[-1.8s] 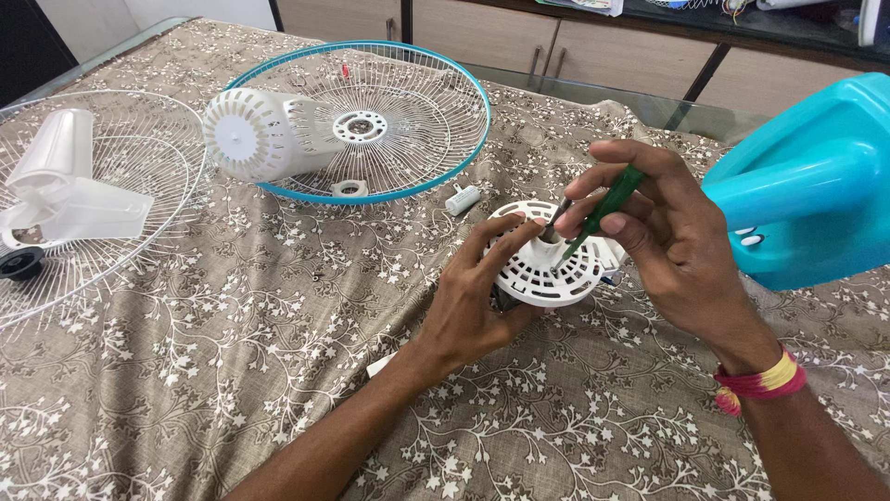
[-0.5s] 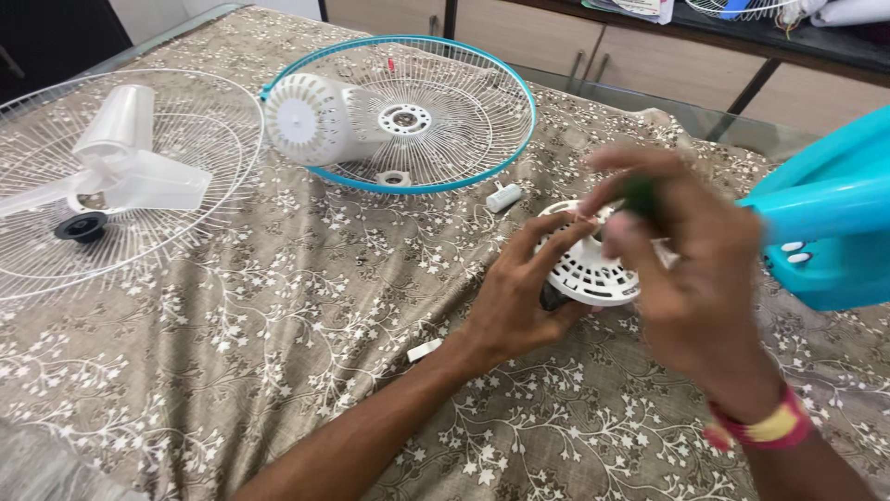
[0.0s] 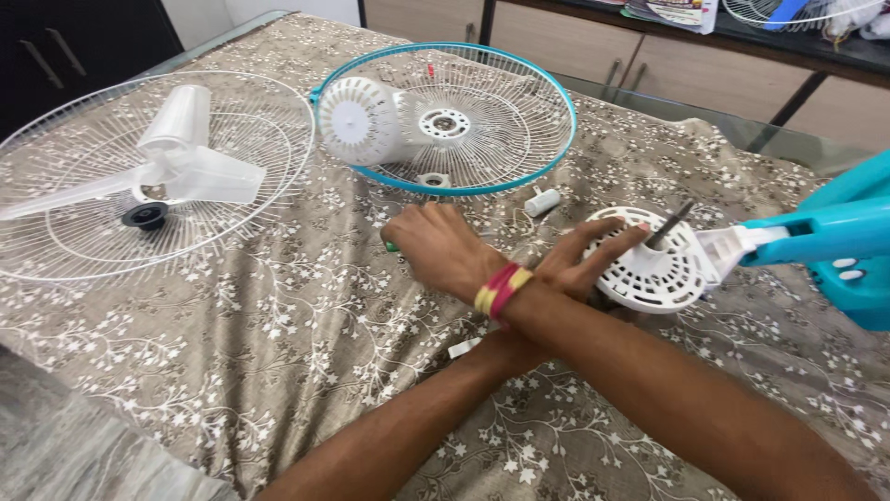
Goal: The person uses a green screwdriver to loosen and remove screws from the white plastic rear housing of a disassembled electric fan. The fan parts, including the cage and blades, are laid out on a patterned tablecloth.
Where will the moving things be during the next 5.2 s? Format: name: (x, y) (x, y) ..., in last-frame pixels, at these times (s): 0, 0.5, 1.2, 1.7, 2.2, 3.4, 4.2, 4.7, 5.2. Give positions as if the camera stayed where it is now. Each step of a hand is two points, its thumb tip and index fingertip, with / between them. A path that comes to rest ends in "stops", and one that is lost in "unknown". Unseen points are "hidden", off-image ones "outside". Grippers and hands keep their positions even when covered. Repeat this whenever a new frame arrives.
green screwdriver: (391, 246) (381, 256) (504, 204) (776, 226) (735, 245) (732, 252) (733, 247) (769, 179) (781, 190)
fan body with white motor housing and teal stand: (645, 260) (648, 260) (669, 258) (645, 269) (639, 277) (640, 282) (641, 280) (640, 274) (638, 265)
left hand: (642, 314)/(638, 234) (643, 315)/(617, 230) (627, 310)/(610, 261) (630, 321)/(622, 258) (627, 327)/(601, 219) (628, 327)/(603, 223) (625, 325)/(604, 223) (623, 320)/(613, 230) (618, 309)/(608, 227)
right hand: (413, 244)/(392, 239) (397, 247)/(389, 242) (481, 210)/(473, 199) (721, 247)/(715, 234) (685, 268)/(685, 240) (687, 281)/(688, 251) (688, 275)/(693, 243) (770, 183)/(724, 180) (823, 157)/(792, 142)

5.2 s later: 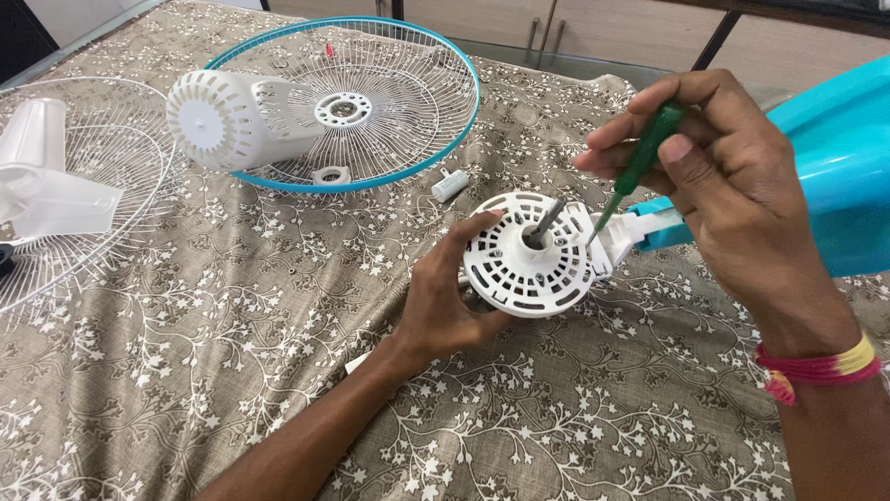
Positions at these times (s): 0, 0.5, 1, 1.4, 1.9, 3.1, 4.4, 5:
green screwdriver: (633, 170) (615, 169) (605, 173) (594, 179) (599, 177) stops
right hand: (665, 130)/(639, 114) (647, 137)/(629, 119) (629, 144)/(616, 125) (594, 164)/(595, 118) (598, 167)/(610, 100) (624, 145)/(615, 104) (602, 160)/(617, 99) (616, 150)/(635, 91)

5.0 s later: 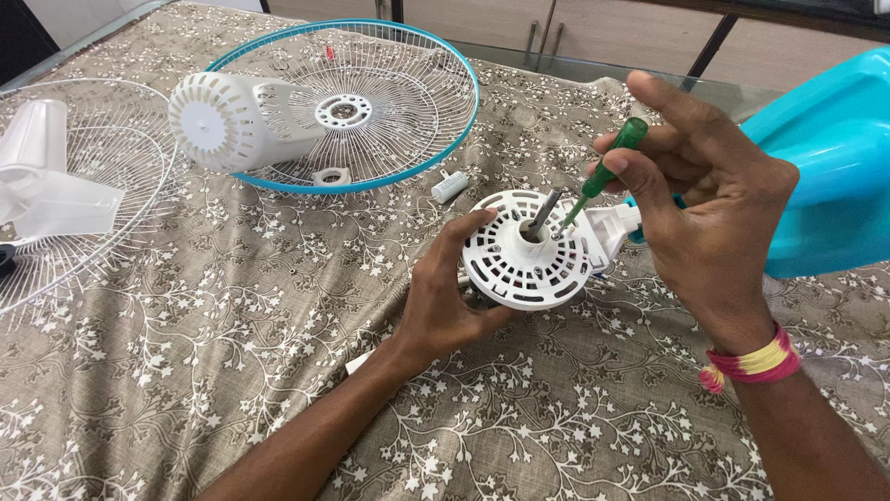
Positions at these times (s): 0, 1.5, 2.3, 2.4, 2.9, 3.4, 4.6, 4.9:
right hand: (613, 151)/(631, 92) (620, 148)/(623, 113) (632, 148)/(644, 137) (627, 144)/(655, 139) (618, 158)/(620, 107) (601, 170)/(631, 112) (608, 162)/(635, 109) (617, 160)/(614, 111)

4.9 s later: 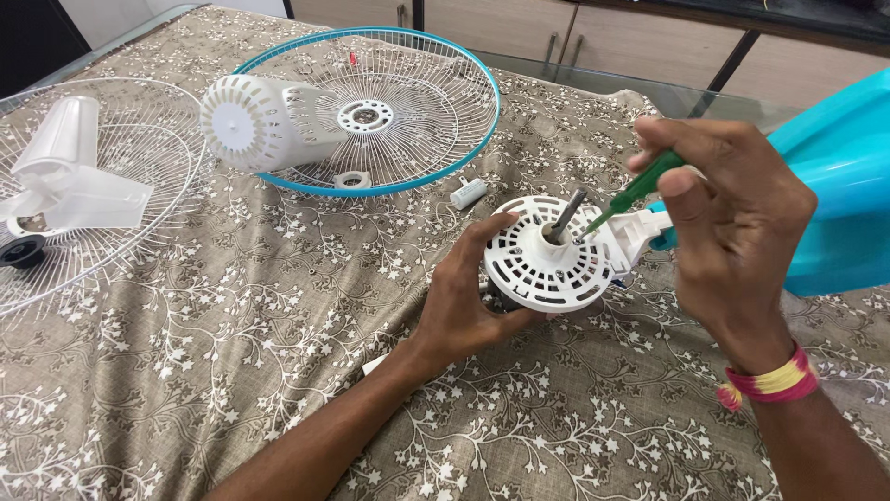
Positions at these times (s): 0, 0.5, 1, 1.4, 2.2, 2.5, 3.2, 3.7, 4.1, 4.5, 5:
left hand: (544, 308)/(510, 218) (544, 311)/(511, 220) (543, 311)/(510, 217) (575, 339)/(574, 296) (567, 312)/(545, 258) (579, 300)/(599, 270) (595, 301)/(596, 278) (612, 304)/(597, 287) (622, 314)/(595, 288) (606, 312)/(586, 296) (614, 330)/(594, 307)
right hand: (650, 171)/(648, 122) (633, 174)/(646, 116) (629, 176)/(657, 118) (634, 169)/(647, 128) (633, 151)/(627, 114) (643, 152)/(633, 108) (647, 151)/(636, 107) (642, 151)/(632, 106) (642, 151)/(629, 111) stops

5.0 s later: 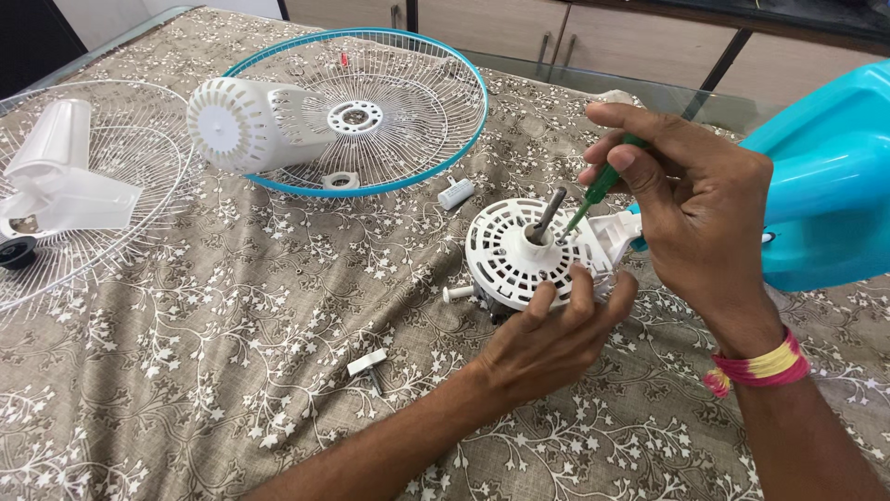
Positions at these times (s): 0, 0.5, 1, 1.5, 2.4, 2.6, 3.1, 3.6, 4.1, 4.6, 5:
left hand: (595, 325)/(575, 302) (609, 325)/(584, 310) (600, 322)/(584, 311) (598, 313)/(579, 303) (590, 326)/(572, 321) (591, 329)/(575, 323) (585, 326)/(566, 324) (586, 342)/(575, 314) (593, 331)/(570, 319) (610, 326)/(588, 307) (572, 312)/(561, 301)
right hand: (608, 151)/(597, 110) (607, 151)/(591, 114) (603, 163)/(589, 112) (601, 167)/(588, 114) (601, 165)/(585, 118) (603, 164)/(587, 117) (599, 166)/(584, 117) (597, 166)/(582, 118) (605, 168)/(588, 115) (601, 168)/(588, 114) (598, 165)/(580, 117)

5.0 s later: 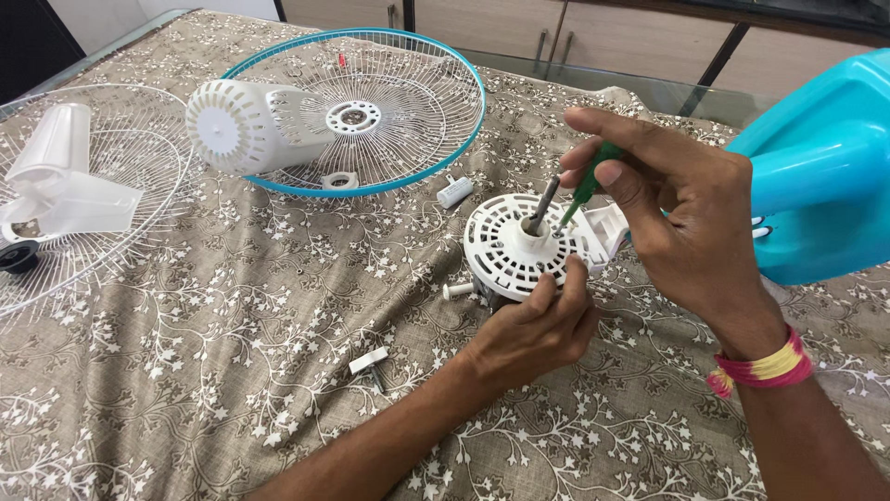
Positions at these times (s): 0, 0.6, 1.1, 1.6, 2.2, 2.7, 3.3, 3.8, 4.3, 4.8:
left hand: (570, 309)/(560, 299) (587, 312)/(568, 303) (593, 320)/(571, 309) (585, 317)/(567, 305) (603, 324)/(598, 295) (604, 321)/(600, 294) (596, 318)/(592, 291) (597, 318)/(593, 293) (604, 316)/(604, 301) (561, 280)/(563, 256)
right hand: (595, 162)/(576, 114) (592, 162)/(573, 114) (590, 165)/(572, 117) (596, 167)/(578, 109) (580, 175)/(582, 114) (616, 159)/(599, 108) (610, 165)/(601, 119) (580, 174)/(597, 117) (581, 178)/(617, 88) (605, 163)/(609, 101)

